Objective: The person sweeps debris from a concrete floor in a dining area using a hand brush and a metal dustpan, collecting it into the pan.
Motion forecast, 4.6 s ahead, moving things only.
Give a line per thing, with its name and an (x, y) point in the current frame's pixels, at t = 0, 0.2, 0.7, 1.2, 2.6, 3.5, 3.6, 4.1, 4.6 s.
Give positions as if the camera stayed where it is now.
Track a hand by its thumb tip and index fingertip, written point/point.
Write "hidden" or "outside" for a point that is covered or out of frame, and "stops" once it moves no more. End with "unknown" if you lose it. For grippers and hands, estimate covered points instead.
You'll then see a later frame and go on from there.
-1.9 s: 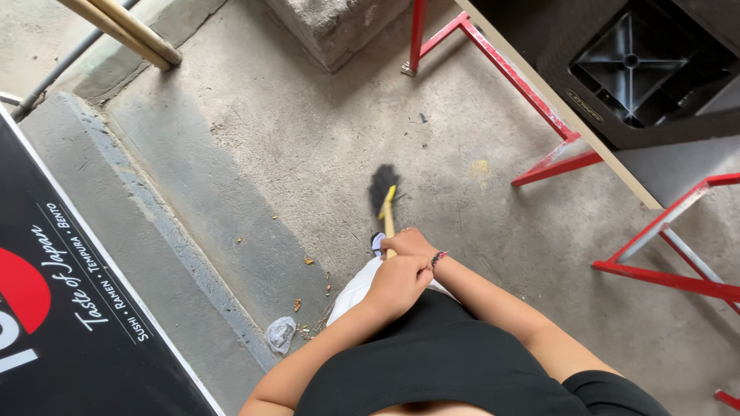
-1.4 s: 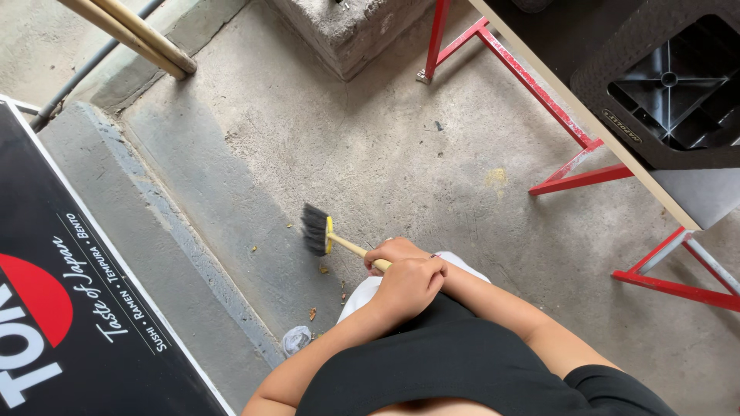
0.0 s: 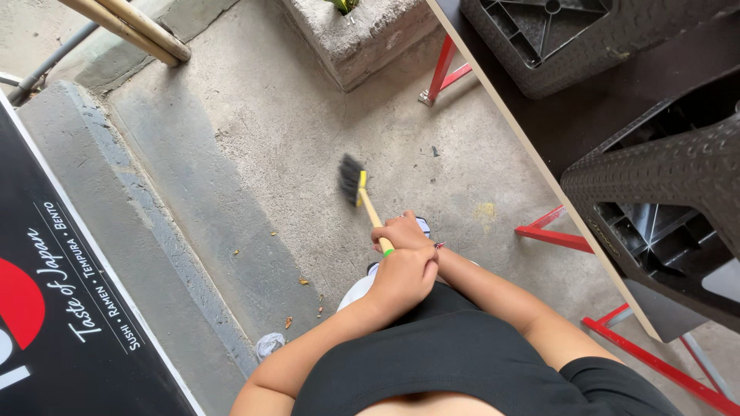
broom with wooden handle and black bristles: (368, 205) (358, 192) (469, 147) (395, 158) (291, 123) (221, 78) (221, 57) (230, 47) (182, 109)
left hand: (431, 262)/(431, 263) (456, 253)/(456, 254) (480, 219)/(488, 223) (456, 216)/(458, 218) (315, 147)/(323, 149) (265, 90)/(274, 90) (256, 71)/(265, 67) (249, 39)/(259, 39) (241, 29)/(250, 28)
right hand: (376, 249)/(379, 245) (381, 237)/(383, 234) (444, 197)/(445, 196) (406, 209)/(404, 209) (320, 176)/(317, 173) (268, 122)/(268, 121) (268, 105)/(268, 104) (266, 98)/(269, 92) (244, 121)/(243, 117)

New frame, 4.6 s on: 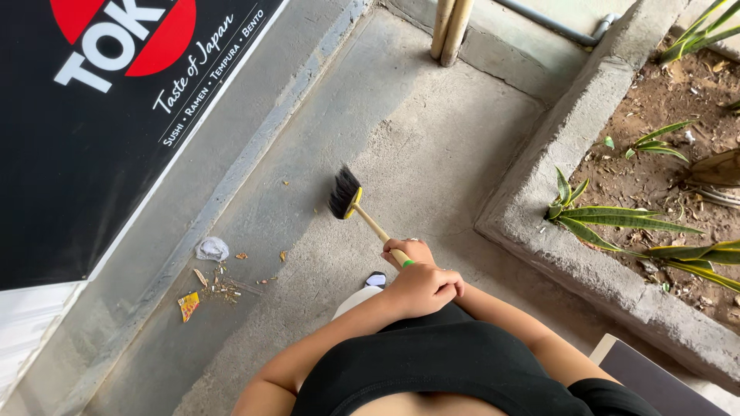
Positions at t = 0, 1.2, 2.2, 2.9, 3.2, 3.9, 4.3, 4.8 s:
broom with wooden handle and black bristles: (367, 218) (410, 206) (470, 153) (331, 114) (344, 90) (441, 19) (376, 42) (371, 9)
left hand: (453, 286)/(458, 291) (451, 249)/(452, 252) (470, 203)/(474, 209) (413, 123)/(415, 129) (407, 125)/(398, 119) (440, 56)/(429, 58) (435, 42)/(427, 45) outside/(439, 10)
right hand: (383, 256)/(387, 251) (402, 243)/(406, 238) (446, 200)/(450, 194) (357, 163)/(359, 160) (367, 149)/(365, 145) (429, 87)/(429, 88) (397, 97)/(395, 94) (398, 60)/(397, 58)

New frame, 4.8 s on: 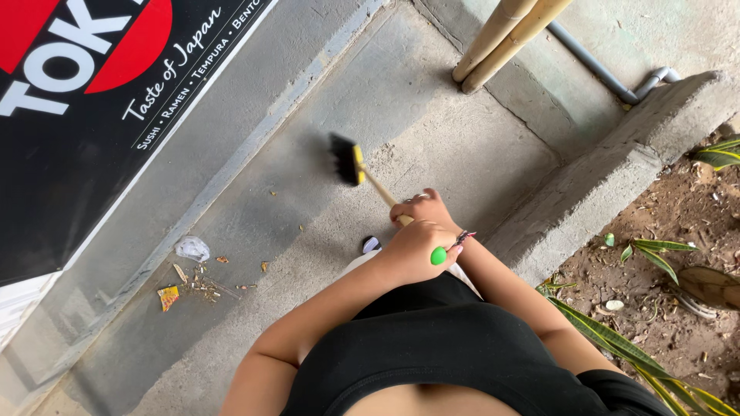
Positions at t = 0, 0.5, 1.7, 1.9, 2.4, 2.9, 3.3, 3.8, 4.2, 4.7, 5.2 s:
broom with wooden handle and black bristles: (375, 185) (428, 144) (376, 131) (342, 141) (202, 217) (240, 148) (237, 127) (176, 169) (165, 142) (170, 148) (162, 189)
left hand: (460, 250)/(447, 252) (437, 244)/(421, 242) (403, 232)/(388, 234) (365, 224)/(348, 225) (306, 214)/(299, 217) (257, 211)/(244, 217) (237, 192)/(225, 199) (248, 171)/(239, 177) (182, 141)/(177, 159) (154, 155)/(156, 168) (156, 182)/(159, 199)
right hand: (398, 225)/(397, 221) (417, 196)/(418, 197) (387, 189)/(387, 188) (360, 192)/(361, 191) (263, 232)/(265, 228) (278, 193)/(280, 191) (278, 179)/(276, 176) (235, 189)/(233, 185) (226, 173)/(229, 169) (234, 176)/(232, 170) (223, 198)/(226, 194)

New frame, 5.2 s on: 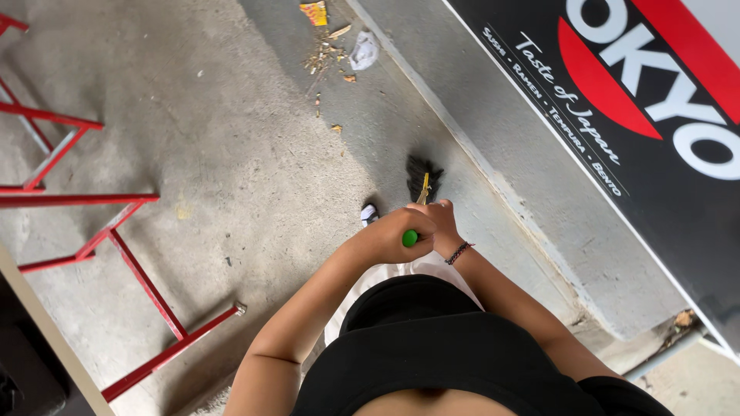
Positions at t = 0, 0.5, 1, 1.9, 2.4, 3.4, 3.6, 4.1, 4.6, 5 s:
broom with wooden handle and black bristles: (424, 192) (372, 189) (285, 190) (291, 192) (239, 209) (261, 167) (233, 173) (190, 230) (247, 134) (237, 84)
left hand: (429, 245)/(411, 246) (359, 240)/(342, 243) (307, 265)/(290, 273) (321, 246)/(320, 241) (232, 279)/(216, 288) (253, 237)/(241, 241) (218, 250)/(206, 257) (215, 229)/(208, 236) (252, 168)/(248, 172) (222, 152)/(207, 165)
right hand: (407, 220)/(411, 220) (360, 224)/(364, 216) (303, 228)/(311, 228) (322, 221)/(323, 222) (263, 243)/(266, 240) (285, 202)/(291, 203) (264, 210)/(269, 213) (247, 240)/(250, 239) (287, 167)/(288, 167) (276, 142)/(277, 142)

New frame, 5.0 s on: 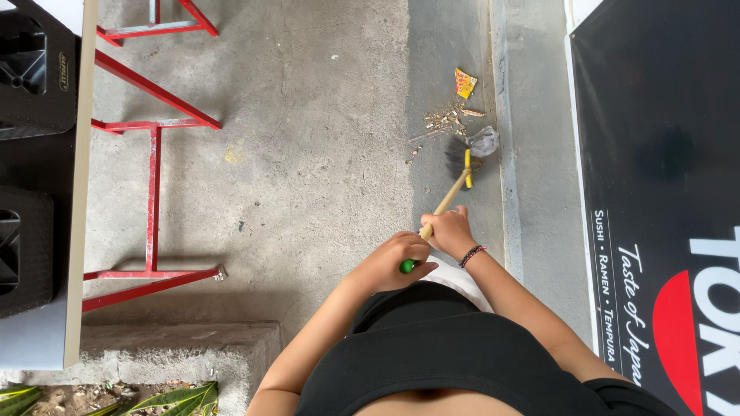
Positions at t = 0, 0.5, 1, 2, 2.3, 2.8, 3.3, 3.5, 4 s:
broom with wooden handle and black bristles: (454, 190) (351, 210) (441, 178) (335, 148) (361, 133) (413, 114) (324, 95) (318, 105) (384, 113)
left hand: (435, 269)/(411, 267) (435, 253)/(423, 255) (454, 240)/(439, 239) (415, 185)/(401, 190) (408, 168)/(406, 168) (392, 140)/(388, 142) (357, 131)/(349, 131) (376, 143)/(368, 141) (389, 138)/(380, 138)
right hand: (425, 230)/(426, 231) (376, 243)/(376, 244) (424, 215)/(426, 217) (356, 186)/(352, 183) (376, 170)/(376, 174) (390, 152)/(393, 158) (336, 144)/(337, 146) (341, 148)/(339, 149) (383, 149)/(388, 153)

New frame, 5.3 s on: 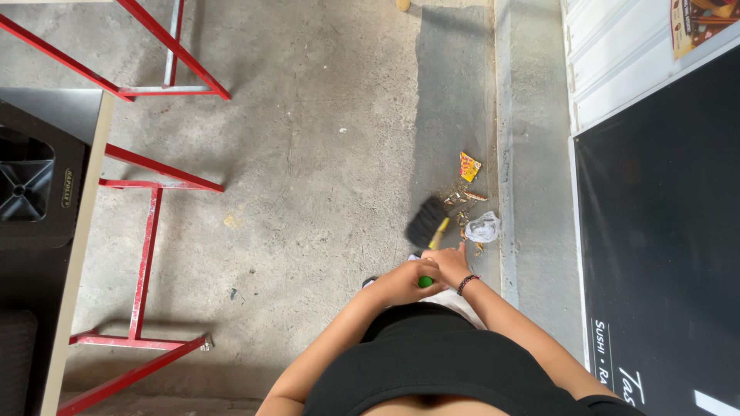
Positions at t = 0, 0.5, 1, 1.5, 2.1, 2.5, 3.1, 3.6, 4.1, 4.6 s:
broom with wooden handle and black bristles: (436, 237) (453, 244) (356, 241) (446, 245) (409, 238) (383, 246) (495, 240) (402, 184) (394, 167) (464, 169)
left hand: (444, 291)/(444, 285) (405, 277)/(397, 284) (426, 312)/(405, 308) (429, 297)/(419, 293) (412, 293)/(395, 296) (452, 295)/(437, 294) (448, 271)/(444, 272) (447, 235)/(427, 240) (432, 204)/(419, 205) (411, 171)/(414, 171)
right hand: (422, 264)/(425, 266) (403, 270)/(407, 268) (377, 274)/(375, 276) (419, 275)/(422, 276) (388, 274)/(395, 271) (401, 276)/(402, 276) (438, 267)/(447, 264) (397, 224)/(399, 226) (400, 200)/(401, 202) (412, 196)/(419, 195)

